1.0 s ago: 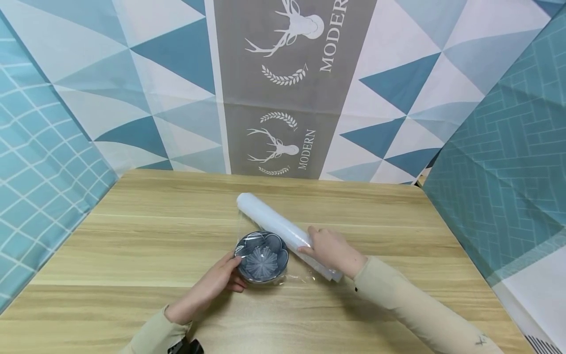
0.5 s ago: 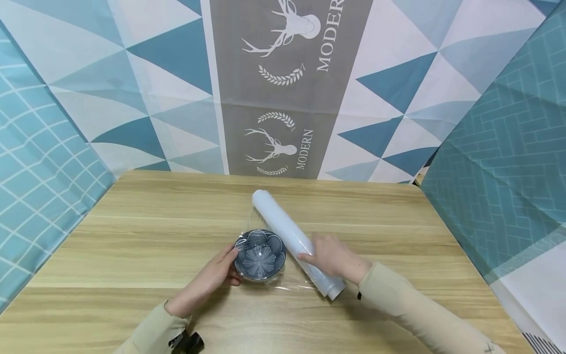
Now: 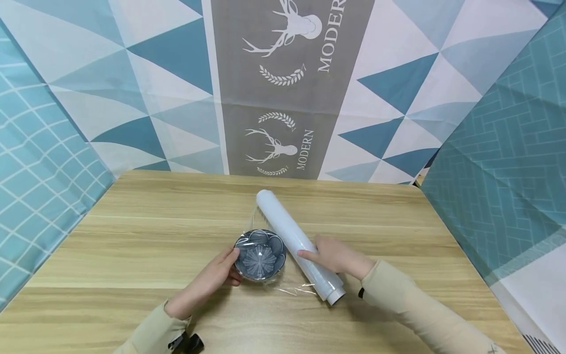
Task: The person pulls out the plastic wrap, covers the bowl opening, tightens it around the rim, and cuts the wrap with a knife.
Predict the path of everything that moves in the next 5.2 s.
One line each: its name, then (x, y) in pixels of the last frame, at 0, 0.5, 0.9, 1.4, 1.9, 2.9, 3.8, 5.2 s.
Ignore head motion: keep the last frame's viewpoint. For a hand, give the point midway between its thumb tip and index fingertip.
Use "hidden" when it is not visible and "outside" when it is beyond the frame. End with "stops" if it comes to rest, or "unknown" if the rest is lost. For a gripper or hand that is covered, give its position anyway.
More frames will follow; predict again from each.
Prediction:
dark blue patterned bowl: (259, 256) (259, 255) (258, 255) (258, 255) (260, 252) (264, 255) (266, 258) (269, 268)
roll of plastic wrap: (297, 243) (297, 243) (297, 243) (300, 247) (307, 256) (314, 269) (316, 273) (316, 274)
left hand: (232, 250) (236, 258) (235, 258) (235, 256) (237, 248) (242, 249) (242, 249) (266, 231)
right hand: (302, 254) (291, 233) (290, 233) (293, 237) (301, 246) (312, 261) (315, 263) (343, 265)

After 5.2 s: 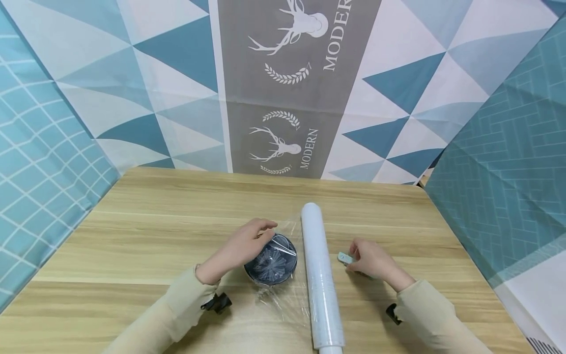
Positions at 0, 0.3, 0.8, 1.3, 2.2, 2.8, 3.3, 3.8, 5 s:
mint green folding knife: (347, 259) (347, 259) (346, 257) (339, 244) (311, 222) (306, 223) (304, 222) (310, 219) (306, 226)
left hand: (270, 230) (278, 233) (290, 240) (300, 243) (303, 239) (296, 240) (290, 235) (278, 224) (274, 206)
right hand: (346, 265) (346, 266) (344, 264) (329, 236) (302, 214) (300, 215) (298, 214) (304, 216) (305, 230)

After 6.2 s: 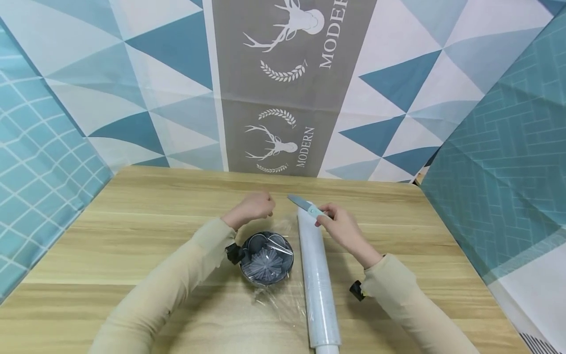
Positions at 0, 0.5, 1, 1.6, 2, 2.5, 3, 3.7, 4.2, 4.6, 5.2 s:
mint green folding knife: (313, 210) (310, 211) (307, 213) (305, 221) (302, 220) (300, 219) (305, 222) (302, 217) (305, 226) (306, 240) (310, 254)
left hand: (267, 205) (275, 208) (279, 222) (279, 222) (281, 223) (281, 222) (281, 221) (283, 222) (282, 220) stops
right hand: (313, 213) (308, 211) (304, 213) (301, 222) (297, 222) (295, 221) (299, 223) (294, 219) (299, 229) (301, 241) (306, 255)

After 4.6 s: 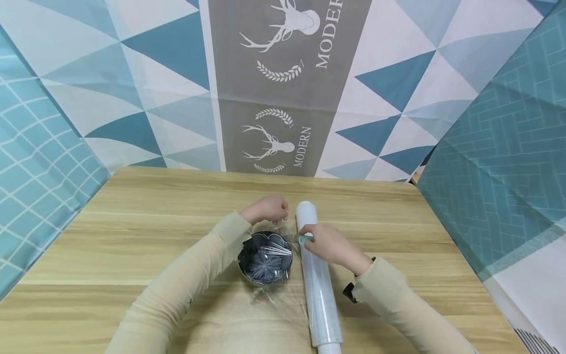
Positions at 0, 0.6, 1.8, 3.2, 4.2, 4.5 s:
mint green folding knife: (303, 239) (307, 252) (311, 284) (316, 327) (321, 351) (330, 325)
right hand: (299, 240) (303, 254) (307, 287) (313, 337) outside unknown

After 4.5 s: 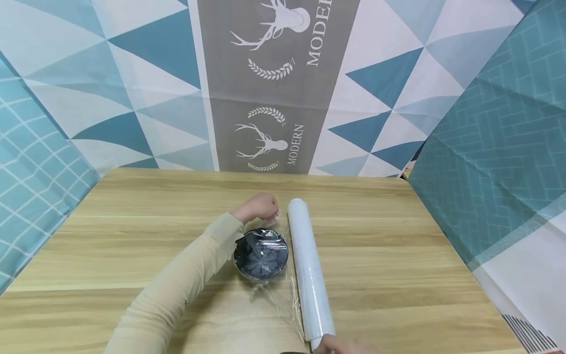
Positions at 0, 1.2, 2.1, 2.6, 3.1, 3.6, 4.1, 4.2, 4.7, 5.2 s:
mint green folding knife: (327, 321) (355, 248) (358, 254) (357, 257) (358, 260) (358, 262) stops
left hand: (270, 216) (259, 217) (254, 226) (249, 228) (247, 232) (248, 233) (247, 234) (247, 233) (256, 220) (268, 231)

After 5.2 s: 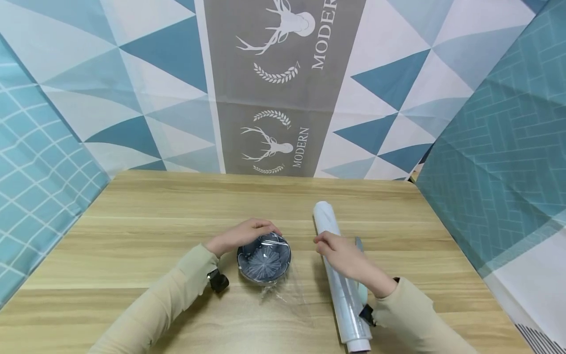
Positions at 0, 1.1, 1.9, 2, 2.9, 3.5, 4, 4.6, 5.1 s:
left hand: (273, 233) (262, 230) (255, 230) (254, 231) (248, 233) (245, 238) (245, 241) (244, 235) (247, 235)
right hand: (313, 243) (282, 253) (284, 253) (284, 251) (282, 244) stops

